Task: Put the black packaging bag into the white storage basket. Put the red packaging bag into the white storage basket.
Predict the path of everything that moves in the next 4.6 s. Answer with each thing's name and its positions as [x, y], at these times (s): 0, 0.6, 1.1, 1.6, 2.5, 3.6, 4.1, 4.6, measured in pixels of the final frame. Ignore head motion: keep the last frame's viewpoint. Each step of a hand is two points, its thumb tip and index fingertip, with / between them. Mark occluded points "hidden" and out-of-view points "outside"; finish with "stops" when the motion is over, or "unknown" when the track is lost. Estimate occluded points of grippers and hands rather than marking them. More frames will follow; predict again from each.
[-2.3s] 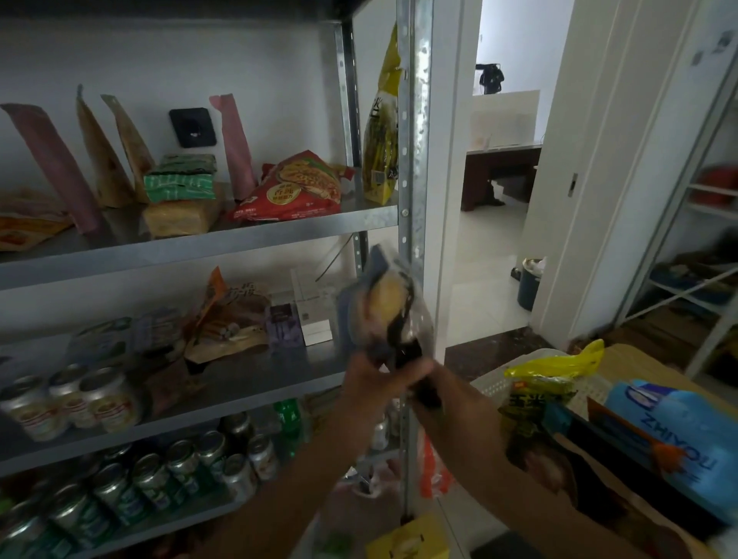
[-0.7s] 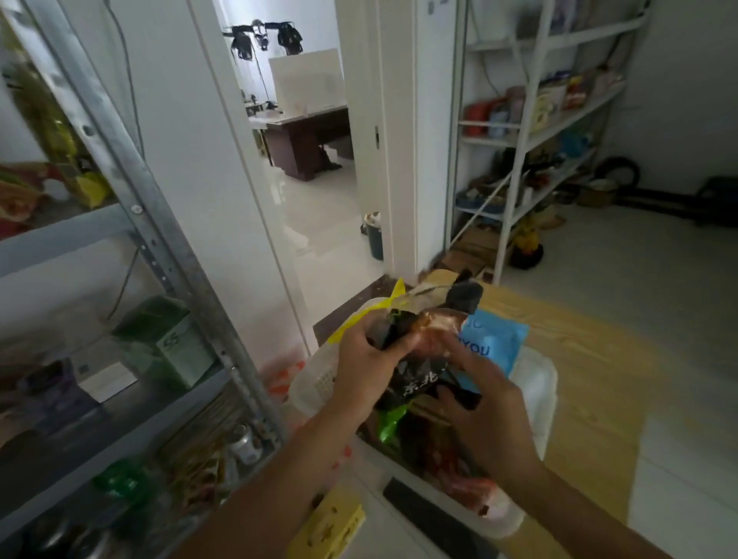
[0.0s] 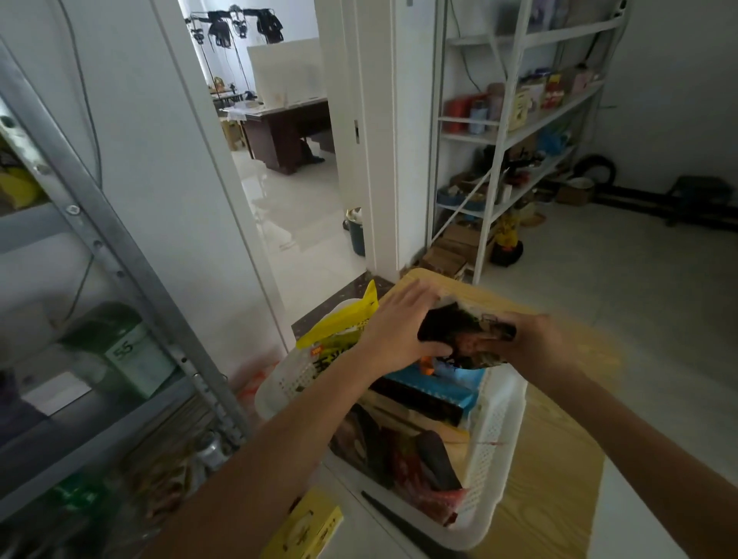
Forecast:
black snack bag: [467, 335] [445, 376] hidden hidden hidden hidden hidden hidden
left hand: [454, 349]/[439, 280] [394, 392]/[404, 371] [400, 400]/[398, 368] [79, 342]/outside outside outside outside outside
right hand: [478, 341]/[479, 328] [475, 383]/[466, 374] [416, 374]/[435, 334] [137, 318]/[137, 267] outside outside outside outside

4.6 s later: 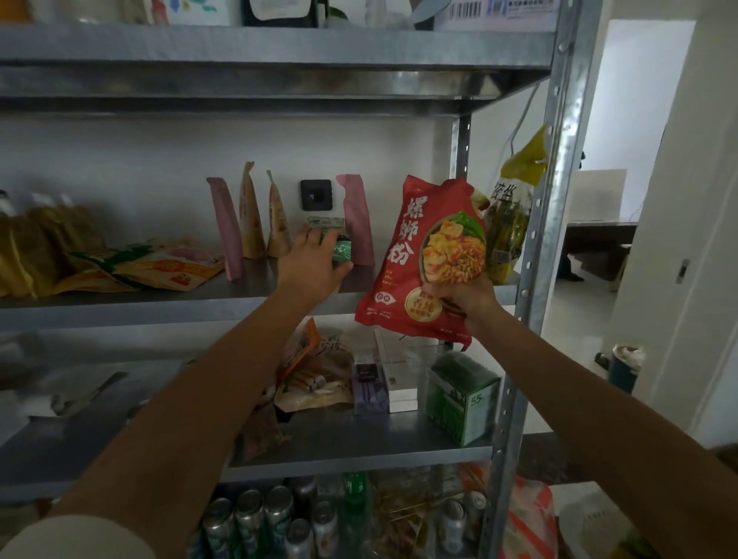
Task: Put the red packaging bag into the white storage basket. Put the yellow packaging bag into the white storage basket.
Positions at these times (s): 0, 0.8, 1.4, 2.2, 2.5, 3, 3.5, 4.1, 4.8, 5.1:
red noodle bag: [429, 260] [464, 386] [499, 423] [640, 469] outside outside outside outside hidden hidden
left hand: [349, 261]/[331, 228] [453, 431]/[446, 387] [503, 457]/[493, 403] [683, 440]/[642, 405] outside outside outside outside [462, 329]/[430, 282] [405, 321]/[377, 274]
right hand: [417, 286]/[454, 265] [481, 450]/[482, 404] [520, 469]/[518, 448] [674, 496]/[685, 470] outside outside outside outside [549, 296]/[538, 274] [476, 267]/[478, 256]

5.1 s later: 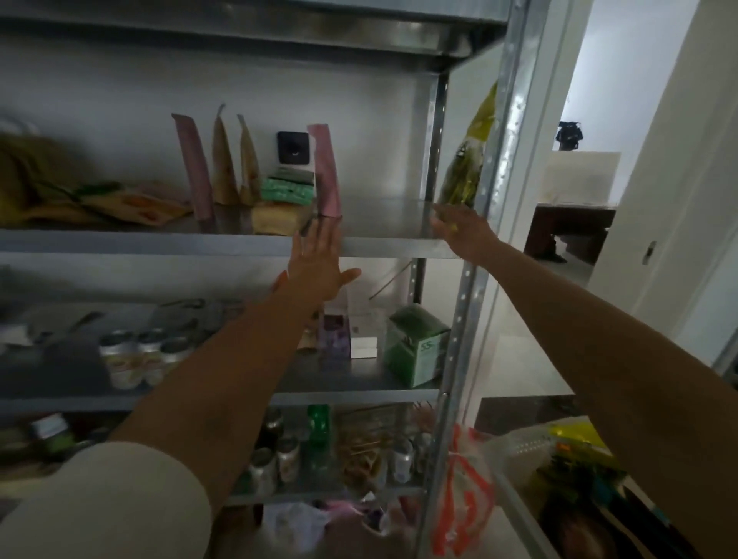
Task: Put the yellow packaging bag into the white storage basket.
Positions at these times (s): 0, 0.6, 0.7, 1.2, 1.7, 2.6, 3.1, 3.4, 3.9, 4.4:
yellow bag with black lettering: [468, 161] [465, 164] [463, 163] [425, 164] [433, 160] [476, 286] [522, 335] [537, 353] [572, 366] [618, 408]
left hand: [359, 265]/[336, 220] [346, 274]/[331, 226] [347, 275]/[331, 227] [346, 278]/[329, 229] [350, 270]/[331, 225] [426, 315]/[436, 267] [487, 362]/[478, 325] [526, 343]/[477, 247] [569, 344]/[531, 358] [611, 338]/[574, 330]
right hand: [425, 217]/[432, 209] [440, 212]/[465, 203] [450, 211]/[464, 206] [421, 211]/[423, 208] [396, 212]/[441, 195] [451, 343]/[461, 346] [506, 392]/[513, 364] [561, 367]/[563, 356] [587, 386]/[605, 369] [652, 406]/[661, 394]

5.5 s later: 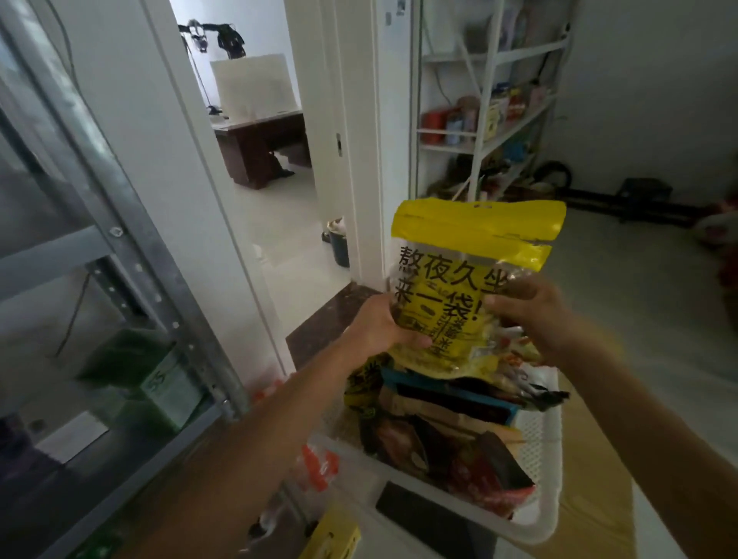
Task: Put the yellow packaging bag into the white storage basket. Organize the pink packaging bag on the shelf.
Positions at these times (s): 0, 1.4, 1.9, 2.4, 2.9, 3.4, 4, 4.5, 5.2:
yellow bag with black lettering: [461, 286] hidden [396, 359] [391, 357] hidden hidden hidden hidden hidden

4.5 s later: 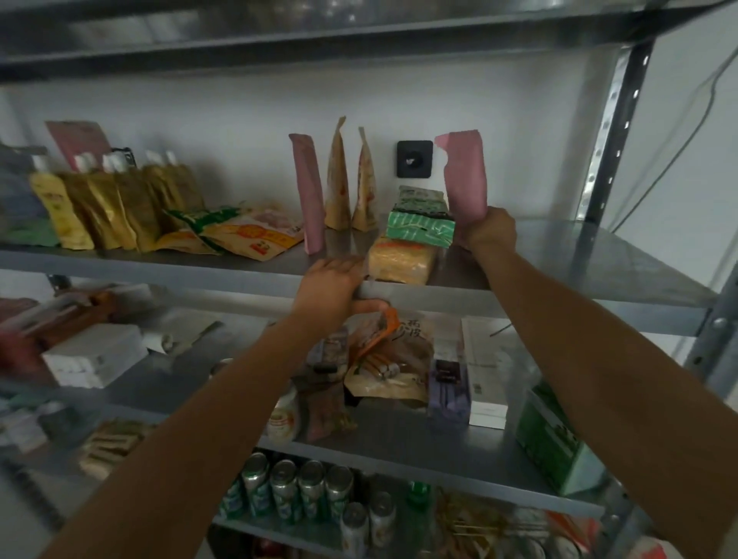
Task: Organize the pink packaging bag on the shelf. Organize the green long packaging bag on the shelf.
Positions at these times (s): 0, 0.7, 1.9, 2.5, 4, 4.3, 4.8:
pink pouch: [465, 182] [495, 365] [440, 469] [383, 393] [337, 193] stops
long green noodle package: [421, 218] [421, 218] [421, 218] [421, 218] [421, 218] [375, 203] [426, 203]
left hand: [386, 305]/[365, 263] [409, 394]/[430, 345] [428, 478]/[424, 421] [363, 357]/[359, 348] [298, 302]/[286, 267] [290, 302]/[286, 266] [290, 314]/[282, 275]
right hand: [465, 229]/[474, 224] [457, 475]/[461, 385] [485, 443]/[451, 455] [376, 465]/[382, 442] [319, 240]/[348, 234] [331, 185]/[349, 184] [407, 220]/[434, 200]

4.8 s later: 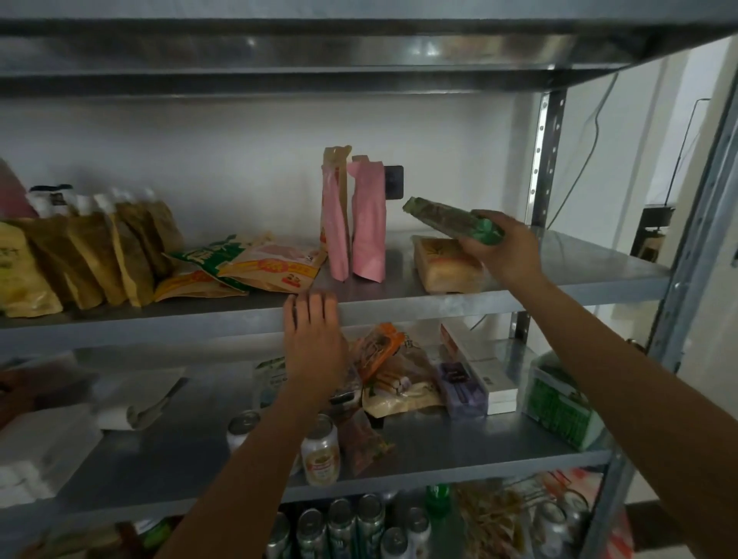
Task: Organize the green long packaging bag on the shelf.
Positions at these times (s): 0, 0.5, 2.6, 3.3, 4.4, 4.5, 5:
long green noodle package: [452, 220] [527, 243] [621, 445] [649, 451] [642, 360] [614, 337] [524, 268]
left hand: [340, 343]/[322, 305] [489, 265]/[469, 259] [565, 374]/[535, 378] [617, 383]/[616, 366] [606, 313]/[593, 319] [561, 286]/[549, 308] [452, 308]/[453, 258]
right hand: [457, 236]/[470, 217] [637, 285]/[577, 273] outside/[686, 472] outside/[654, 470] [717, 422]/[631, 392] [664, 371]/[611, 360] [536, 277]/[511, 285]

